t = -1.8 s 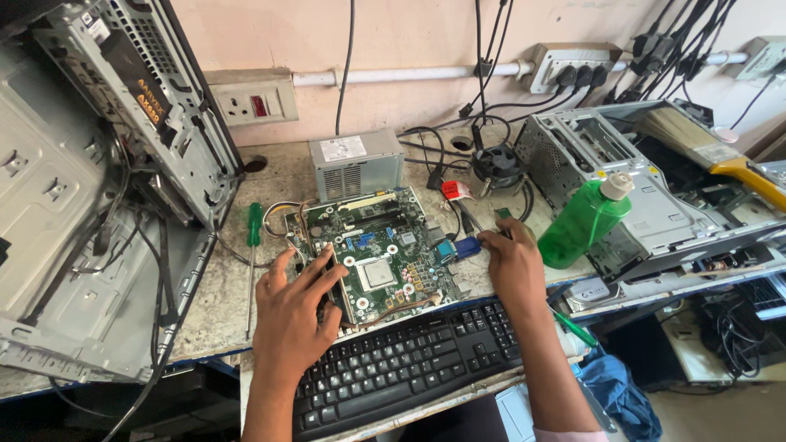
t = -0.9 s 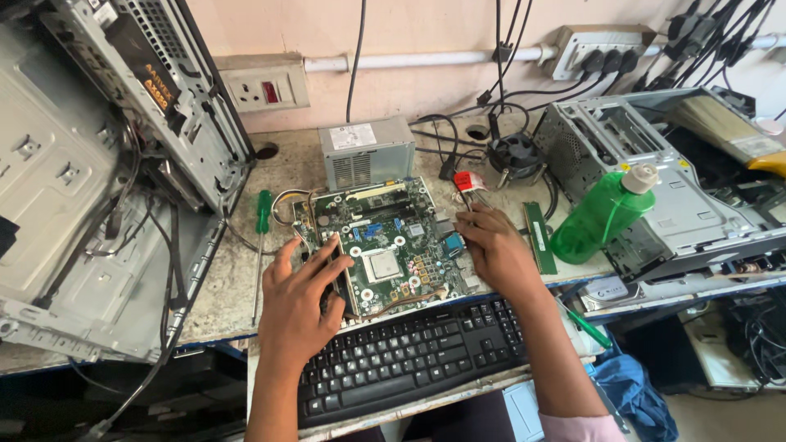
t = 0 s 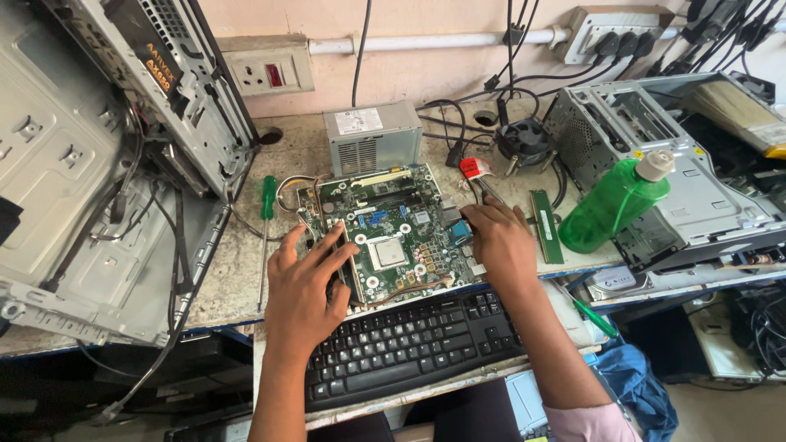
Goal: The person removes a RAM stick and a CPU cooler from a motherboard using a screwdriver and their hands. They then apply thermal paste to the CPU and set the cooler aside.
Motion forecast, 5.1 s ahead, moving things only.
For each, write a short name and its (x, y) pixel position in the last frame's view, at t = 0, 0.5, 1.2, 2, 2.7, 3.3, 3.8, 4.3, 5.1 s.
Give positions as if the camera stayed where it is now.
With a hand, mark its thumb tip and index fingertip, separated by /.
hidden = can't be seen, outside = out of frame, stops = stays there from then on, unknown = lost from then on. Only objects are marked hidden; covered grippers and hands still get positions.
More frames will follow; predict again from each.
black USB cable: (478, 199) (476, 194) (481, 217) stops
brown CPU power cable: (400, 292) (400, 292) (400, 292) (419, 289) (419, 278) (406, 283) (406, 295) stops
left hand: (334, 284)/(350, 247) (333, 285)/(351, 248) (341, 279)/(355, 243) (404, 308)/(395, 277) (397, 278)/(374, 278) (443, 320)/(438, 288) (441, 308)/(439, 278) stops
right hand: (479, 227)/(467, 207) (479, 231)/(464, 212) (477, 233)/(473, 225) (451, 281)/(459, 283) (455, 281)/(463, 288) (453, 279)/(460, 281) (449, 289)/(448, 276) (454, 294)/(449, 276) (446, 293)/(448, 283)

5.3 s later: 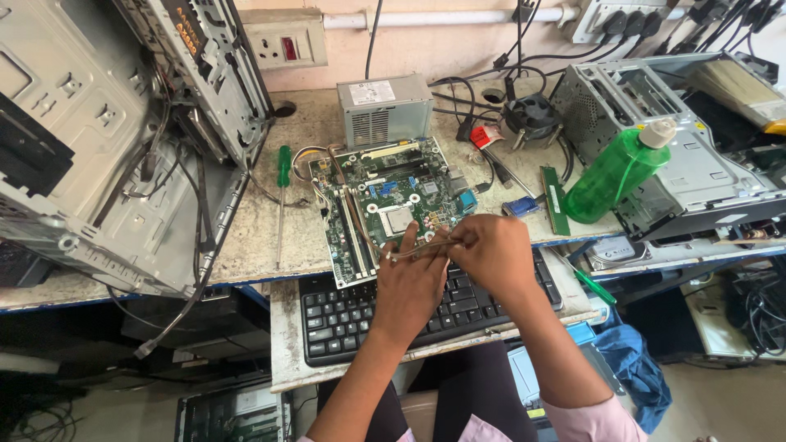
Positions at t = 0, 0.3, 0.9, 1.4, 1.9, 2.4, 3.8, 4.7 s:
brown CPU power cable: (418, 252) (414, 259) (406, 245) (413, 234) (425, 231) (433, 172) (431, 198) (431, 198)
left hand: (443, 268)/(449, 242) (442, 269)/(449, 237) (445, 266)/(450, 240) (444, 267)/(447, 241) (444, 265)/(447, 240) (444, 268)/(447, 238) (440, 258)/(416, 236) (330, 234)/(306, 198)
right hand: (454, 246)/(458, 237) (453, 251)/(454, 243) (453, 244)/(466, 241) (456, 242)/(466, 236) (462, 223)/(471, 217) (484, 157)/(486, 145) (504, 153)/(508, 149) (486, 153)/(490, 154)

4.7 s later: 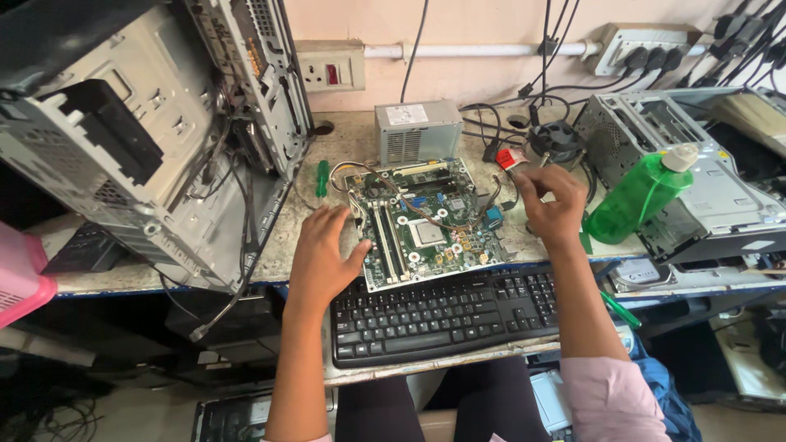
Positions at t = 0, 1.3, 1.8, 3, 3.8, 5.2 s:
multicolored power supply cable: (338, 168) (338, 168) (359, 153) (368, 155) (371, 156) (355, 160)
right hand: (517, 175)/(520, 176) (351, 184)/(350, 181) (344, 208)/(367, 197) (355, 212)/(369, 208) (358, 208)/(371, 207) (366, 180)/(375, 174)

